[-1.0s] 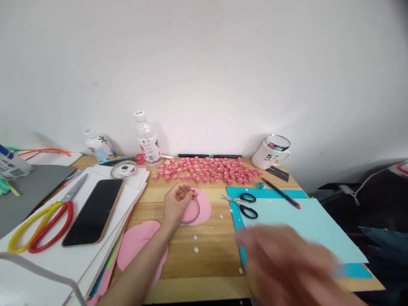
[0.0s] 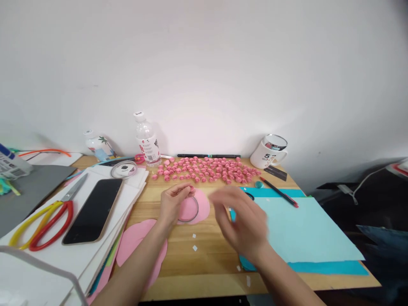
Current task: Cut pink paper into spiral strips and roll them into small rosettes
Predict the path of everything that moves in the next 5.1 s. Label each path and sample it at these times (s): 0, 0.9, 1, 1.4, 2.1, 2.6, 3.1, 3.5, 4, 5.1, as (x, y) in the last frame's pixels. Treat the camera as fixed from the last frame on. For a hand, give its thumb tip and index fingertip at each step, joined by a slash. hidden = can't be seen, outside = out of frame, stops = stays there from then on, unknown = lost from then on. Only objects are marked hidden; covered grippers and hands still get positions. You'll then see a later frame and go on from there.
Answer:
small pink paper rosette: (192, 190) (196, 191) (197, 192) (197, 191) (197, 194) (222, 180) hidden hidden hidden hidden
thin white tape roll: (188, 209) (188, 209) (188, 209) (188, 209) (188, 209) (188, 209) (188, 209) (188, 209) (184, 199) (182, 196)
pink paper spiral strip: (198, 207) (198, 207) (198, 207) (198, 207) (198, 207) (198, 207) (198, 207) (198, 207) (195, 209) (224, 175)
left hand: (193, 187)/(191, 184) (197, 190)/(197, 187) (198, 191)/(197, 188) (198, 191)/(199, 188) (198, 192)/(196, 190) (190, 190)/(188, 187) (187, 189)/(187, 186) (180, 191)/(183, 184) (177, 191)/(180, 191) (181, 185)/(185, 183)

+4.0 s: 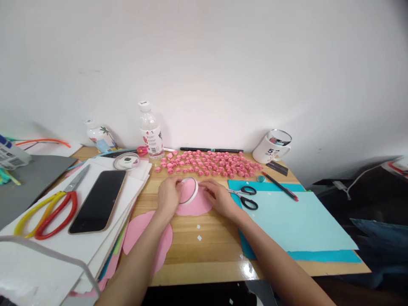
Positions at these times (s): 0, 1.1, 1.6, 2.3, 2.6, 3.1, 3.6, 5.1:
thin white tape roll: (187, 191) (187, 188) (198, 204) stops
pink paper spiral strip: (201, 200) (232, 166) (217, 173) (211, 195) (211, 190) (200, 189) (221, 191) (213, 196)
left hand: (180, 183)/(183, 184) (186, 178)/(189, 175) (194, 176)/(199, 182) (202, 184)/(202, 186) (201, 185)/(201, 183) (179, 169)/(178, 170) (194, 175)/(205, 179) (203, 185)/(202, 184)
right hand: (205, 192)/(196, 186) (243, 164)/(240, 170) (228, 172)/(229, 173) (215, 186)/(221, 182) (221, 182)/(222, 179) (227, 176)/(227, 187) (214, 183)/(211, 186) (207, 200)/(200, 204)

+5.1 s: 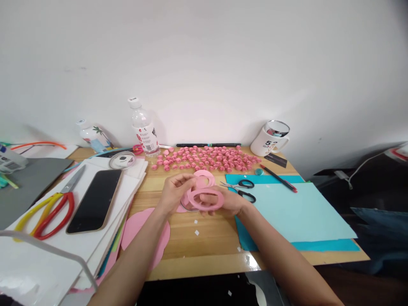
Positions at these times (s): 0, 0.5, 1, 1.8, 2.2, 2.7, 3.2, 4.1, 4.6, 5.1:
left hand: (197, 181)/(197, 180) (191, 174)/(189, 178) (200, 182)/(199, 181) (200, 181)/(198, 183) (199, 180)/(198, 182) (199, 179)/(198, 181) (199, 179)/(198, 182) (201, 181)/(200, 181) stops
right hand: (201, 196)/(195, 200) (204, 182)/(202, 181) (201, 182)/(203, 187) (201, 190)/(199, 182) (203, 183)/(199, 182) (203, 183)/(200, 183) (204, 183)/(203, 174) (206, 181)/(206, 173) (205, 183)/(207, 176) (203, 186)/(205, 183)

